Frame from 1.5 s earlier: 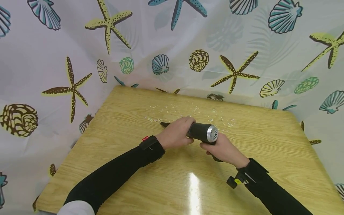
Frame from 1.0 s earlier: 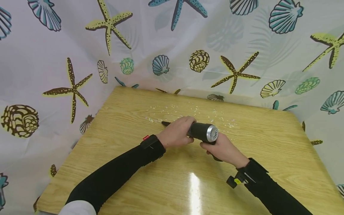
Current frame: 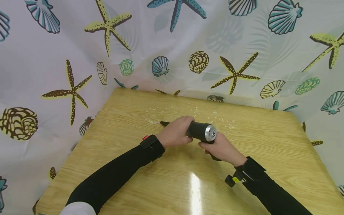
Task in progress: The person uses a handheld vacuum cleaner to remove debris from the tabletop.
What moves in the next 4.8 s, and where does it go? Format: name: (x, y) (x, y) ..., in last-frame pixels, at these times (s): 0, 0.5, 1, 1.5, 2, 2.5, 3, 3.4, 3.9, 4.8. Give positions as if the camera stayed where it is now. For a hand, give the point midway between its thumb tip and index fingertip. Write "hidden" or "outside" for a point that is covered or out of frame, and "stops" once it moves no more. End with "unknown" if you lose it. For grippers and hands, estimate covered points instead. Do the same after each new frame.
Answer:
black and silver handheld vacuum cleaner: (197, 130) (194, 130) (192, 129) (189, 129) (189, 129) (187, 128) stops
left hand: (193, 131) (190, 131) (189, 130) (186, 130) (185, 129) (184, 129) (183, 129) stops
right hand: (199, 136) (197, 136) (195, 135) (192, 135) (191, 134) (190, 134) (189, 133) stops

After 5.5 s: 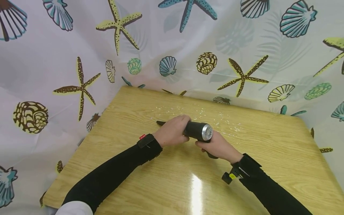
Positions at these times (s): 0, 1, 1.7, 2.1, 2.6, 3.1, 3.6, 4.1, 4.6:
left hand: (189, 130) (189, 130) (189, 130) (190, 130) (191, 130) (189, 129) (188, 129) (190, 130) (195, 132)
right hand: (196, 135) (196, 136) (196, 136) (197, 137) (198, 138) (197, 137) (195, 137) (197, 137) (201, 140)

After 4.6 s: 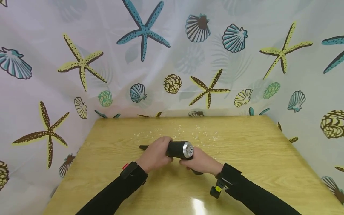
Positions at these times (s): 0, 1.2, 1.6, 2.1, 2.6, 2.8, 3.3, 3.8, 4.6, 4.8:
black and silver handheld vacuum cleaner: (174, 149) (187, 151) (190, 151) (185, 150) (185, 151) (186, 151) (189, 154) (193, 157) (198, 159) (198, 158)
left hand: (173, 148) (183, 151) (185, 151) (182, 150) (182, 150) (183, 150) (185, 153) (189, 156) (194, 157) (194, 157)
right hand: (180, 155) (191, 156) (193, 157) (190, 156) (189, 155) (190, 156) (193, 159) (197, 162) (201, 162) (202, 162)

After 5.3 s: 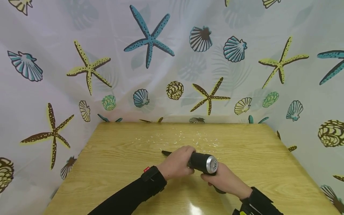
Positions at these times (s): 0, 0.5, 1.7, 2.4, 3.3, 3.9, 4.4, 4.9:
black and silver handheld vacuum cleaner: (197, 161) (196, 160) (199, 159) (205, 161) (205, 165) (210, 165) (214, 166) (219, 167)
left hand: (193, 160) (193, 159) (195, 159) (200, 161) (199, 164) (203, 165) (206, 166) (212, 167)
right hand: (201, 166) (200, 165) (202, 164) (207, 166) (208, 169) (212, 170) (216, 171) (222, 173)

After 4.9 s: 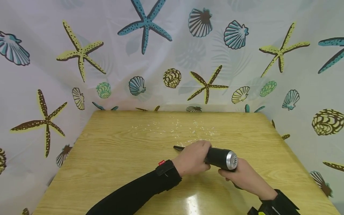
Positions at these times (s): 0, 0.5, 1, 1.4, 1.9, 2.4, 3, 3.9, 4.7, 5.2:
black and silver handheld vacuum cleaner: (215, 156) (219, 158) (224, 160) (226, 160) (222, 159) (221, 158) (218, 157) (222, 158) (229, 161) (230, 161)
left hand: (208, 156) (212, 157) (216, 159) (218, 160) (215, 157) (214, 157) (212, 156) (216, 157) (221, 159) (222, 160)
right hand: (217, 162) (222, 164) (225, 166) (227, 167) (223, 165) (222, 163) (220, 162) (224, 164) (230, 169) (231, 169)

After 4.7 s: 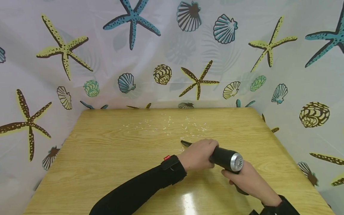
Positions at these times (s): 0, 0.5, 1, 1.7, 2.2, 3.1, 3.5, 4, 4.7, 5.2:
black and silver handheld vacuum cleaner: (220, 156) (221, 156) (221, 157) (226, 161) (229, 161) (227, 161) (225, 160) (227, 160) (230, 161) (232, 163)
left hand: (213, 155) (214, 155) (214, 156) (217, 160) (220, 161) (217, 159) (215, 159) (217, 159) (220, 160) (222, 161)
right hand: (221, 164) (222, 165) (223, 165) (227, 168) (230, 168) (228, 166) (226, 165) (228, 166) (231, 168) (232, 170)

